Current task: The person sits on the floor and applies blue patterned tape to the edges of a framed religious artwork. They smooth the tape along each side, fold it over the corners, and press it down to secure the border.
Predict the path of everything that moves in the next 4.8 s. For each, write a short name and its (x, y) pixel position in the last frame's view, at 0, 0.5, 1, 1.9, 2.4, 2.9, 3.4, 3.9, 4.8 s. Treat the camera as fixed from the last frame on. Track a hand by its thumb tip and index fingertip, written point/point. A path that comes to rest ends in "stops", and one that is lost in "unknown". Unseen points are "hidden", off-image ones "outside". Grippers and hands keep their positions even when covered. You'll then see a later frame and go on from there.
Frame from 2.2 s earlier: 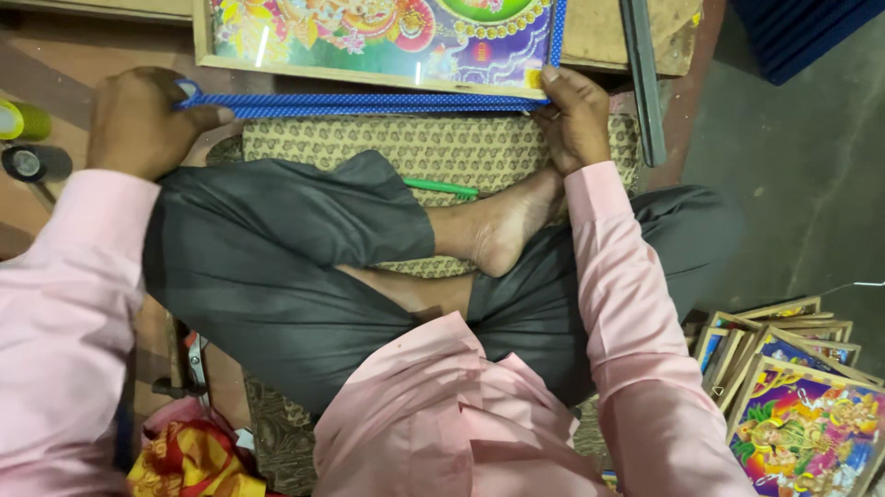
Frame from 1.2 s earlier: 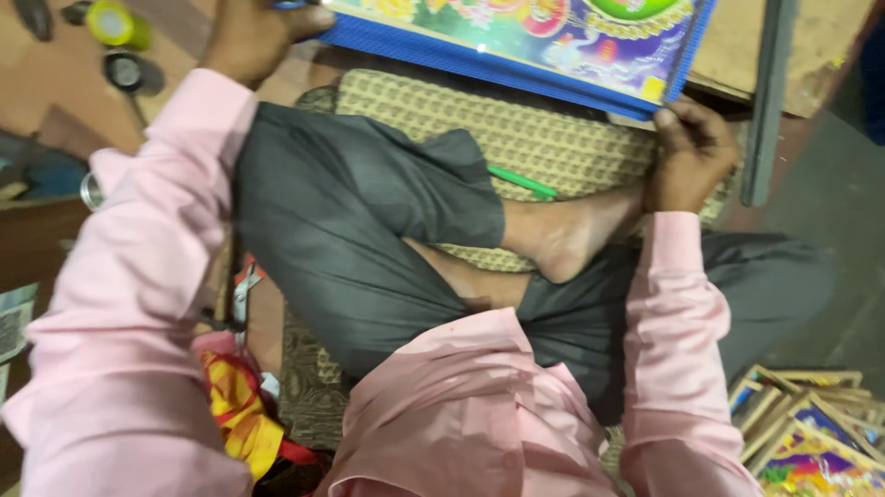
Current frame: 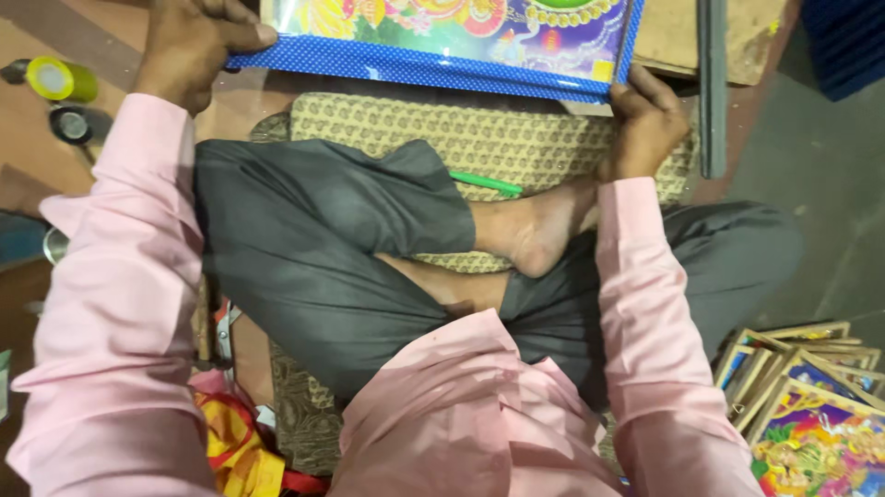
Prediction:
large framed deity picture with green background: (449, 30) (456, 28) (462, 5) outside (526, 41) (448, 67) (513, 172) (519, 181) (523, 174)
roll of blue dotted tape: (232, 58) (236, 63) (240, 62) (256, 89) (517, 217) (656, 211) outside outside (872, 209)
left hand: (271, 40)/(250, 22) (276, 36)/(261, 35) (271, 35)/(268, 33) (276, 60)/(282, 54) (379, 71)/(343, 19) (458, 129)/(470, 108) (506, 194)/(494, 135) (515, 97)/(488, 85) (527, 92)/(478, 77)
right hand: (623, 85)/(636, 61) (503, 115)/(577, 46) (313, 101)/(278, 10) (487, 39)/(495, 22) (707, 14)/outside (517, 183)/(548, 103) (523, 143)/(522, 103) (559, 152)/(592, 96) (596, 96)/(619, 91)

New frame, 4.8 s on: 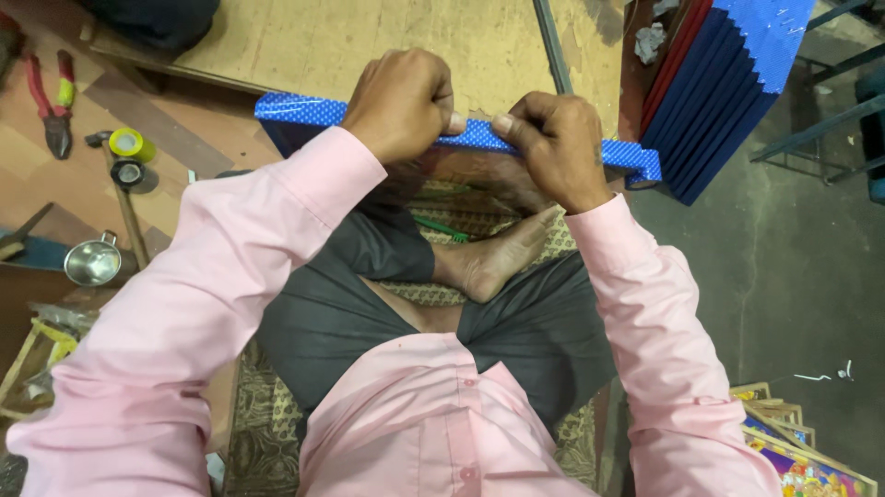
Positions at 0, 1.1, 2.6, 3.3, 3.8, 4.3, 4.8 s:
large framed deity picture with green background: (463, 173) (432, 175) (437, 180) (456, 181) (427, 179) (431, 180) (437, 188)
roll of blue dotted tape: (644, 171) (626, 178) (625, 178) (640, 180) (638, 191) (632, 187) (586, 170)
left hand: (462, 122)/(435, 113) (273, 55)/(277, 74) (289, 83)/(287, 83) (468, 180)/(479, 128) (518, 186)/(556, 150) (575, 174)/(595, 165) (604, 181)/(605, 163)
right hand: (497, 122)/(510, 124) (455, 162)/(454, 135) (451, 160)/(456, 138) (632, 136)/(614, 142) (605, 152)/(609, 164) (649, 148)/(623, 148) (610, 149)/(602, 148)

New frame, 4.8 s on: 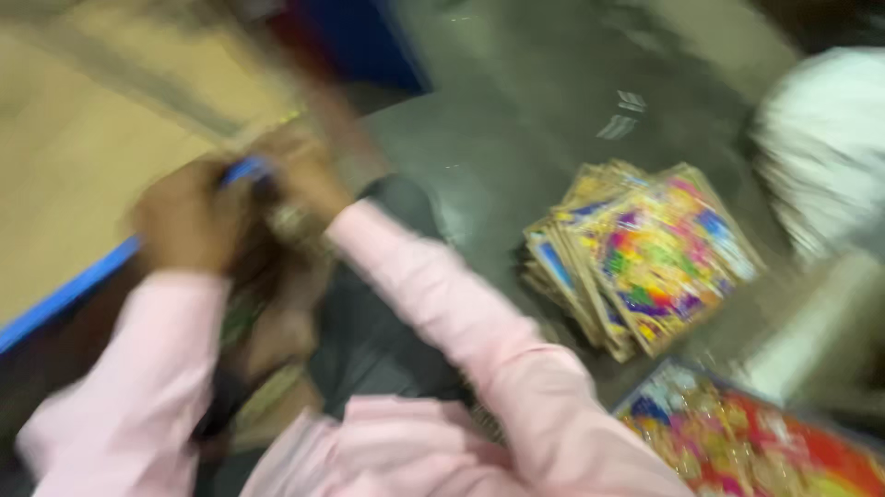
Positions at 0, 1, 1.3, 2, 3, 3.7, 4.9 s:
large framed deity picture with green background: (97, 338) (196, 249) (184, 261) (146, 256) (94, 258) (118, 275) (124, 277)
roll of blue dotted tape: (253, 171) (244, 152) (236, 154) hidden (258, 258) (261, 261) (35, 400)
left hand: (250, 179)/(237, 163) (337, 266)/(342, 267) (337, 268)/(341, 268) (175, 316)/(178, 306) outside (272, 284)/(261, 269) (71, 381)/(46, 376)
right hand: (246, 138)/(245, 139) (211, 158)/(236, 138) (199, 158)/(216, 126) (63, 158)/(85, 149) (233, 202)/(224, 216) (234, 221)/(233, 233) (258, 233)/(250, 220)

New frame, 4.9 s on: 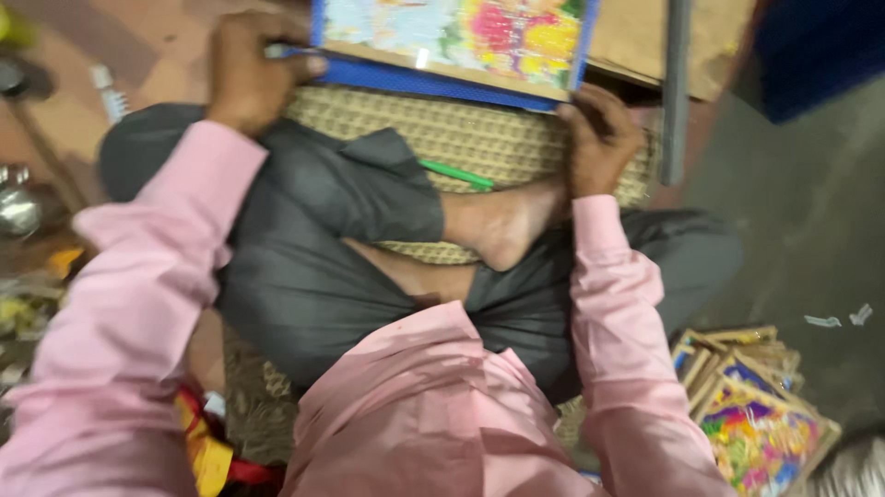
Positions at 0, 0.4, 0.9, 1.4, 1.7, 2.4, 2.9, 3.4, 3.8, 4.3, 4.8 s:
large framed deity picture with green background: (449, 30) (457, 29) (455, 32) (475, 28) (487, 23) outside outside stops
roll of blue dotted tape: (281, 52) (283, 44) (304, 60) (323, 75) (327, 82) (337, 96) (318, 96) (327, 98) (353, 89) (362, 87) (324, 30)
left hand: (316, 67)/(305, 39) (320, 44)/(309, 37) (318, 45)/(308, 38) (345, 58)/(332, 61) (364, 66)/(351, 66) (356, 67)/(355, 71) (340, 73)/(346, 70) (359, 71)/(358, 62) (370, 62)/(376, 60) (374, 61)/(379, 61) unknown
right hand: (564, 112)/(576, 95) (570, 99)/(579, 94) (569, 98)/(577, 95) (598, 80)/(605, 65) (516, 109)/(579, 53) (484, 73)/(506, 19) outside outside (386, 102)/(386, 73) (383, 106)/(380, 76) outside

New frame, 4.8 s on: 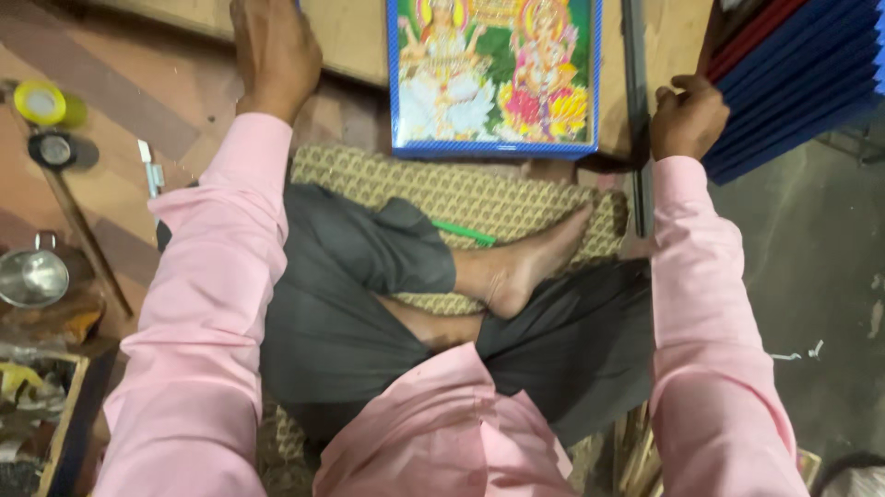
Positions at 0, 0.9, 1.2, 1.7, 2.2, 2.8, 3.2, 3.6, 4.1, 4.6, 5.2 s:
large framed deity picture with green background: (494, 55) (563, 81) (561, 88) (646, 145) (553, 185) (762, 389) (719, 321) (675, 298) (661, 279) (673, 323) (668, 317)
roll of blue dotted tape: (354, 116) (292, 10) stops
right hand: (665, 85)/(679, 75) (579, 180)/(568, 164) (568, 185)/(566, 158) (647, 280)/(667, 235) (751, 300)/(759, 255) (754, 260)/(803, 196) (783, 264)/(822, 203) (853, 233)/(840, 212) (847, 212)/(836, 220) (795, 291)/outside (781, 267)/(828, 255)

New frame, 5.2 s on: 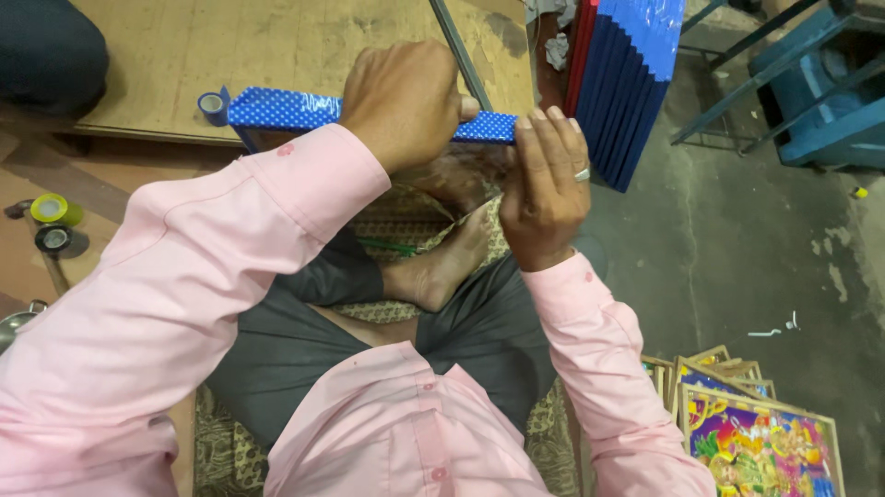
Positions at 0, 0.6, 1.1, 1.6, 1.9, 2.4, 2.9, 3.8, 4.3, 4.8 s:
large framed deity picture with green background: (422, 173) (380, 159) (374, 163) (360, 159) (373, 171) (373, 175) (428, 173) (404, 160) (391, 136) (396, 131)
left hand: (472, 107)/(435, 106) (313, 3)/(305, 23) (270, 68)/(259, 87) (268, 70)/(261, 89) (260, 90)/(263, 94) (250, 82)/(259, 83) (418, 149)/(443, 109) (474, 115)/(470, 87) (255, 71)/(242, 47) (302, 174)/(282, 160)
right hand: (511, 145)/(513, 119) (439, 136)/(441, 106) (437, 135)/(439, 103) (369, 133)/(349, 103) (360, 131)/(352, 103) (367, 136)/(366, 113) (511, 163)/(567, 123) (478, 148)/(483, 129) (483, 132)/(491, 110) (443, 197)/(456, 178)

